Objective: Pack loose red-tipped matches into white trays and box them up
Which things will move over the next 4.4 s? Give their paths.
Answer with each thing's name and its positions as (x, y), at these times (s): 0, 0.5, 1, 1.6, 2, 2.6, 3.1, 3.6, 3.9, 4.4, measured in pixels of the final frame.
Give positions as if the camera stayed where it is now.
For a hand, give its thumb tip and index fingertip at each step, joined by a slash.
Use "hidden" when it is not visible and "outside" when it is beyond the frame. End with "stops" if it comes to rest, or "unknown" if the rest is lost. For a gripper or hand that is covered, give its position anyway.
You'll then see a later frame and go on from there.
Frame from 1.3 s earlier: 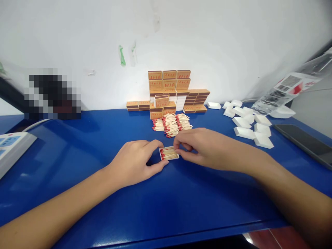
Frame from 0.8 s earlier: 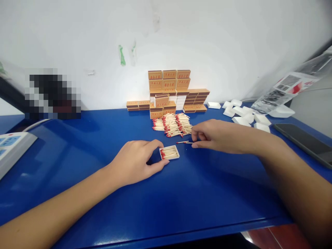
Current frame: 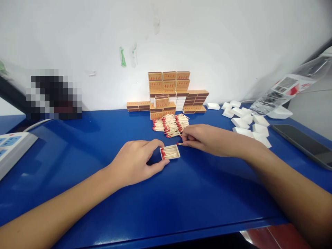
red-tipped match: (181, 144) (168, 150) hidden hidden hidden hidden hidden hidden hidden hidden
small pinch of red-tipped matches: hidden hidden hidden (175, 135) (172, 139) (172, 141) (175, 145) (169, 150) (169, 149) (167, 146)
right hand: (183, 143)/(189, 145) (173, 151)/(176, 154) (190, 130)/(191, 132) (178, 136)/(177, 138) (177, 140)/(180, 142) (176, 144)/(184, 145) (189, 129)/(194, 130) (173, 154)/(178, 155) (174, 154)/(177, 151) (171, 152)/(174, 154)

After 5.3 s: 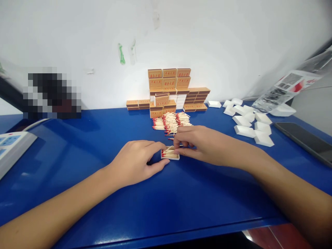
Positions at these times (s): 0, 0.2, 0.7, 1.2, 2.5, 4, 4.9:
right hand: (176, 151)/(179, 153) (176, 154)/(178, 157) (179, 153)/(179, 155) (179, 148)/(181, 151) (176, 147)/(180, 151) (173, 153)/(178, 155) (184, 136)/(189, 138)

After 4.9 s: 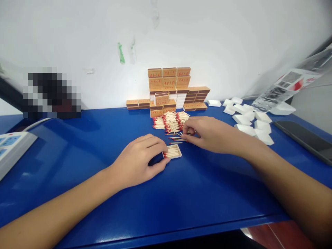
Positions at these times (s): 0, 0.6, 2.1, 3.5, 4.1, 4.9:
few red-tipped matches: (176, 138) (177, 139) (171, 150) (170, 150) (168, 150) hidden
left hand: (168, 157)/(169, 155) (169, 158)/(170, 153) (167, 160)/(170, 141) (166, 160)/(169, 135) stops
right hand: (185, 135)/(189, 137) (187, 136)/(187, 138) (177, 151)/(180, 154) (172, 151)/(168, 154) (175, 156)/(177, 158) (175, 149)/(176, 151)

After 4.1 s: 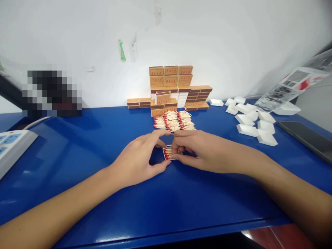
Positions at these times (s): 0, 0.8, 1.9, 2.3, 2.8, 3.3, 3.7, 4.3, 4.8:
white tray filled with matches: (170, 153) (174, 153) (173, 154) (171, 151) (172, 151) (172, 152) (171, 149) stops
red-tipped match: hidden hidden (172, 141) (170, 148) hidden hidden hidden hidden hidden
red-tipped match: hidden hidden hidden hidden hidden (176, 134) (176, 133) (173, 143) (170, 144)
left hand: (167, 160)/(170, 135) (167, 160)/(172, 136) (167, 161)/(172, 139) (166, 158)/(169, 139) (166, 158)/(170, 139) (167, 158)/(170, 139) (166, 156)/(168, 137) stops
right hand: (176, 155)/(178, 158) (176, 149)/(177, 151) (177, 139)/(182, 143) (179, 150)/(181, 153) (181, 140)/(184, 144) (181, 132)/(183, 134) (181, 130)/(184, 133) (178, 139)/(184, 142) (178, 145)/(180, 147)

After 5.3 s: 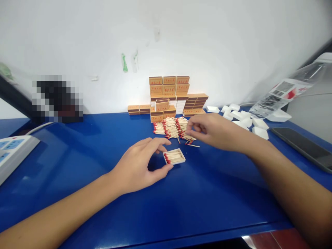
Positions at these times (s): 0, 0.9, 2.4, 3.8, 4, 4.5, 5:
white tray filled with matches: (174, 157) (170, 155) (170, 152) (171, 153) (171, 153) (169, 157) (173, 148)
orange matchbox sleeve: (199, 111) (200, 111) (203, 122) (206, 125) (206, 126) (170, 145) (162, 132)
left hand: (169, 165)/(170, 145) (165, 161)/(167, 145) (167, 160)/(171, 147) (167, 159)/(171, 152) (167, 160)/(171, 153) (168, 155)/(168, 137) (160, 140)/(155, 126)
right hand: (188, 132)/(192, 135) (197, 117)/(195, 110) (198, 127)/(206, 124) (205, 133)/(207, 126) (205, 133)/(206, 123) (176, 153)/(173, 141) (180, 156)/(178, 147)

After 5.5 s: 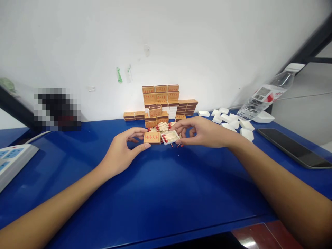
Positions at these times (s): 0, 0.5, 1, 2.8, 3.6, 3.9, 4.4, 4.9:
orange matchbox sleeve: (152, 138) (153, 138) (154, 136) (138, 111) stops
empty white tray: (204, 113) (204, 113) (204, 113) (204, 113) (202, 113) (204, 117) (161, 156) (162, 156)
left hand: (152, 144)/(149, 132) (153, 144)/(150, 132) (153, 144)/(149, 132) (139, 112)/(136, 111) (138, 137)/(139, 137) (141, 139)/(143, 139) (160, 165)/(159, 152) (160, 162)/(160, 154)
right hand: (176, 144)/(171, 136) (176, 144)/(171, 134) (172, 140)/(170, 132) (168, 137)/(164, 138) (202, 116)/(201, 113) (204, 121)/(203, 117) (173, 146)/(172, 143) (183, 142)/(188, 144)

